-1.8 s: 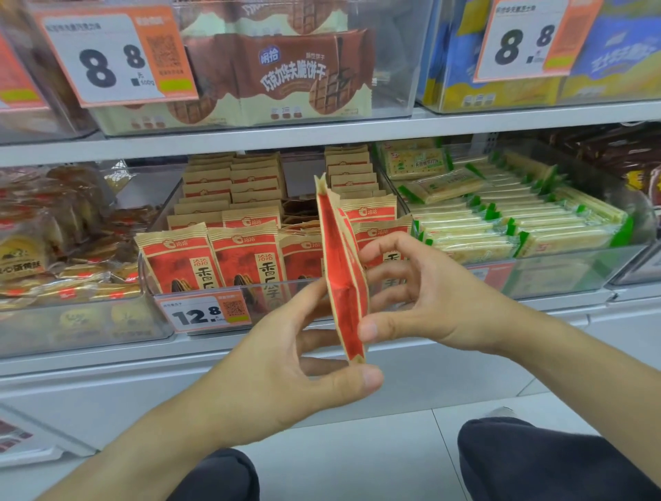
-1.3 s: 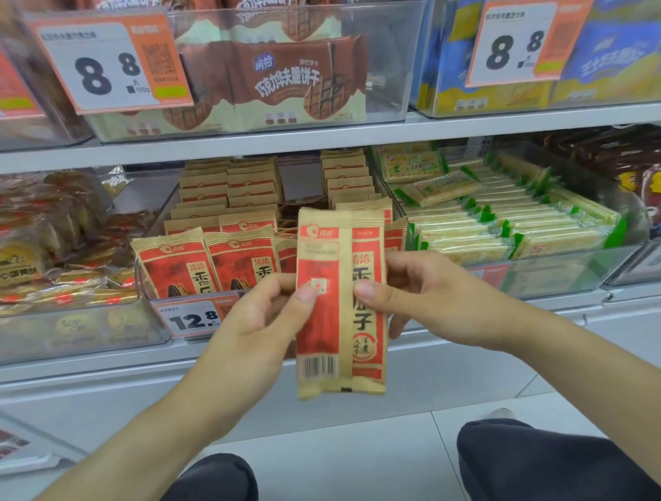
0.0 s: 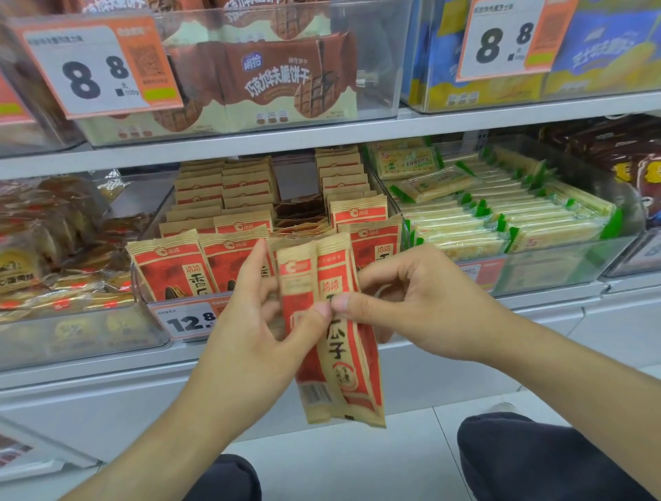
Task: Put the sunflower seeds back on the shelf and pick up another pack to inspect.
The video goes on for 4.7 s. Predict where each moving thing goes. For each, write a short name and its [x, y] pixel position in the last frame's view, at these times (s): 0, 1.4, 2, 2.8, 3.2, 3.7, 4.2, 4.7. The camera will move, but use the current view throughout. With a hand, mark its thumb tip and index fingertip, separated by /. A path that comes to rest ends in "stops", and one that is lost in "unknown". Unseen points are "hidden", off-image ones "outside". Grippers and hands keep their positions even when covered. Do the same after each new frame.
red and tan sunflower seed packet: [330, 329] [326, 311] [371, 307] [344, 245] [311, 248] [291, 243] [283, 254] [293, 249]
left hand: [332, 312]/[268, 222] [343, 378]/[361, 338] [351, 336]/[367, 311] [297, 297]/[289, 233] [256, 311]/[268, 219] [273, 284]/[265, 219] [282, 281]/[252, 213] [280, 279]/[252, 211]
right hand: [342, 300]/[333, 308] [336, 334]/[336, 281] [392, 337]/[375, 291] [370, 244]/[360, 217] [330, 254]/[313, 243] [303, 242]/[290, 188] [287, 245]/[285, 202] [297, 228]/[288, 204]

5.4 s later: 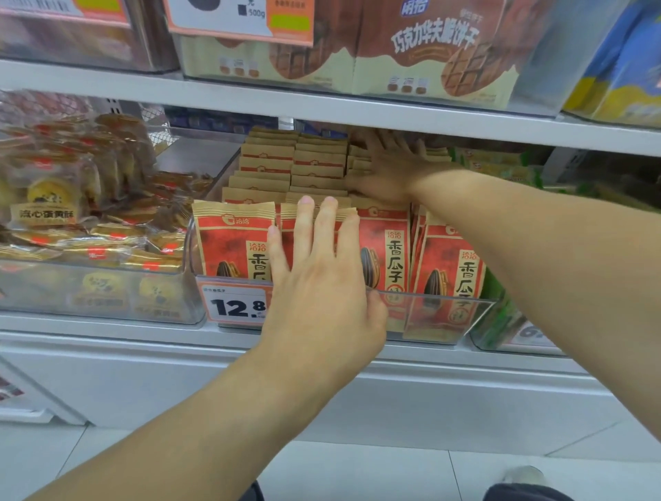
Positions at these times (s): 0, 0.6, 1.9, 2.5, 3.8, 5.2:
red and tan sunflower seed packet: [447, 281] [447, 281] [490, 265] [448, 355] [410, 325] [438, 348]
left hand: [377, 281]/[354, 197] [372, 277]/[349, 192] [459, 244]/[445, 232] [420, 257]/[464, 291] [368, 239]/[405, 265] [448, 270]/[428, 313]
right hand: [339, 176]/[362, 124] [355, 152]/[378, 128] [511, 253]/[528, 245] [500, 260]/[467, 278] [447, 310]/[436, 265] [436, 373]/[413, 268]

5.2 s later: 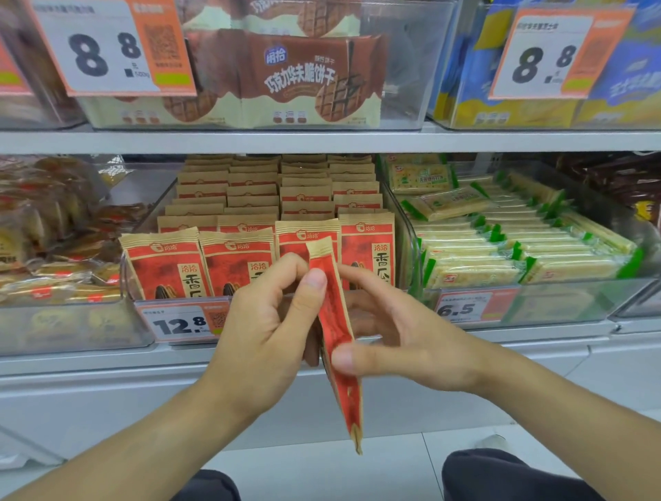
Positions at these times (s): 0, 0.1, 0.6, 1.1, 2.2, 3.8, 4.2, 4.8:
red and tan sunflower seed packet: [336, 336] [327, 329] [384, 254] [385, 257] [343, 325] [302, 349] [299, 340] [348, 270]
left hand: [322, 270]/[315, 307] [317, 258]/[314, 298] [375, 333]/[359, 314] [359, 327]/[365, 332] [306, 268]/[328, 283] unknown
right hand: [331, 356]/[322, 270] [338, 384]/[319, 275] [380, 304]/[372, 233] [379, 334]/[371, 236] [364, 314]/[352, 313] [317, 393]/[313, 288] [314, 406]/[300, 291] [367, 322]/[346, 264]

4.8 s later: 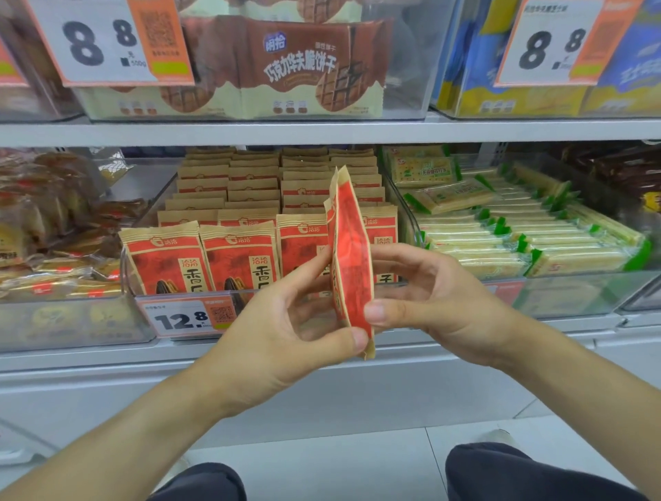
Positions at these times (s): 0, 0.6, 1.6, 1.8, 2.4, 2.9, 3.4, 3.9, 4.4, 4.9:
red and tan sunflower seed packet: [351, 263] [351, 293] [346, 335] [342, 352] [338, 361] [357, 341] [360, 285] [368, 289] [363, 317] [400, 266]
left hand: [361, 340]/[357, 248] [355, 308]/[371, 291] [313, 291]/[337, 276] [348, 294]/[352, 281] [335, 283]/[350, 279] [361, 319]/[335, 247] [366, 346]/[327, 230] [364, 353]/[345, 249] [350, 400]/[388, 286] [369, 311]/[362, 275]
right hand: [370, 315]/[348, 257] [353, 343]/[355, 238] [364, 294]/[355, 292] [355, 315]/[344, 305] [360, 314]/[353, 322] [371, 283]/[383, 305] [385, 288]/[372, 250] [384, 287]/[370, 253] [373, 313]/[383, 226] [418, 284]/[429, 236]

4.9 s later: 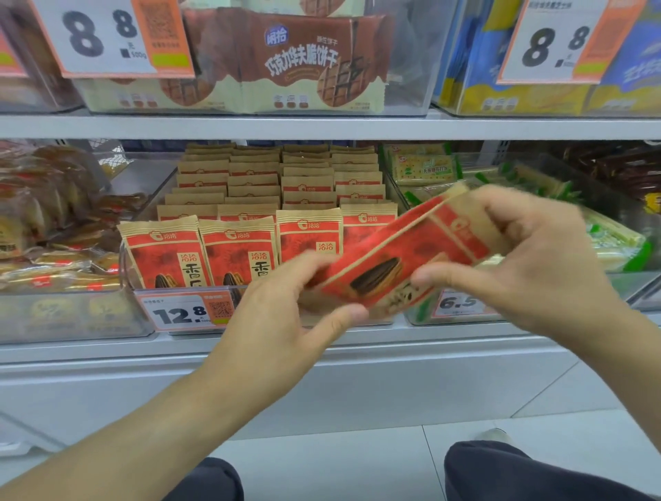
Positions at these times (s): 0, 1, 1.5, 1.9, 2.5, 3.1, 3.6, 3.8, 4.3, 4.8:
red and tan sunflower seed packet: [398, 260] [373, 265] [375, 217] stops
red and tan sunflower seed packet: [366, 221] [366, 221] [366, 221] [373, 207] [418, 168] [353, 339] [300, 293] [305, 274] [347, 266] [379, 278]
left hand: [367, 307]/[361, 271] [335, 265]/[331, 212] [342, 280]/[354, 223] [344, 284]/[356, 224] [381, 227]/[339, 162] [315, 265]/[330, 302] [249, 240]/[267, 271] [251, 226]/[274, 250] [326, 285]/[324, 261] [370, 295]/[360, 270]
right hand: [416, 281]/[429, 233] [388, 226]/[380, 219] [376, 208]/[371, 225] [393, 215]/[387, 206] [481, 153]/[519, 137] [402, 239]/[387, 297] [317, 271]/[316, 250] [330, 328]/[325, 281] [390, 335]/[358, 283] [424, 351]/[398, 313]

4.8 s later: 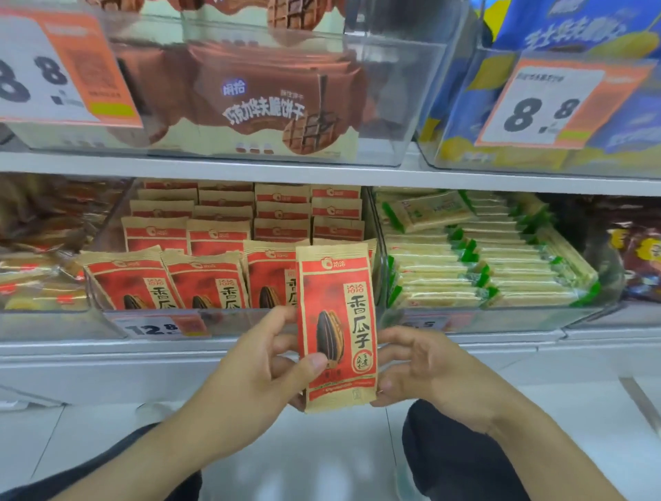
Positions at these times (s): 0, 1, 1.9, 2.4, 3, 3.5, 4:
red and tan sunflower seed packet: [338, 326] [326, 403] [351, 319] [343, 321] [351, 332] [328, 381] [323, 403]
left hand: [325, 350]/[321, 316] [306, 333]/[304, 356] [343, 402]/[325, 400] [321, 366]/[319, 394] [311, 375]/[299, 399] [304, 346]/[313, 360] [330, 357]/[341, 324]
right hand: [371, 392]/[356, 349] [326, 355]/[307, 349] [347, 354]/[354, 292] [342, 401]/[352, 296] [360, 344]/[370, 307] [360, 345]/[349, 351] [340, 355]/[335, 355]

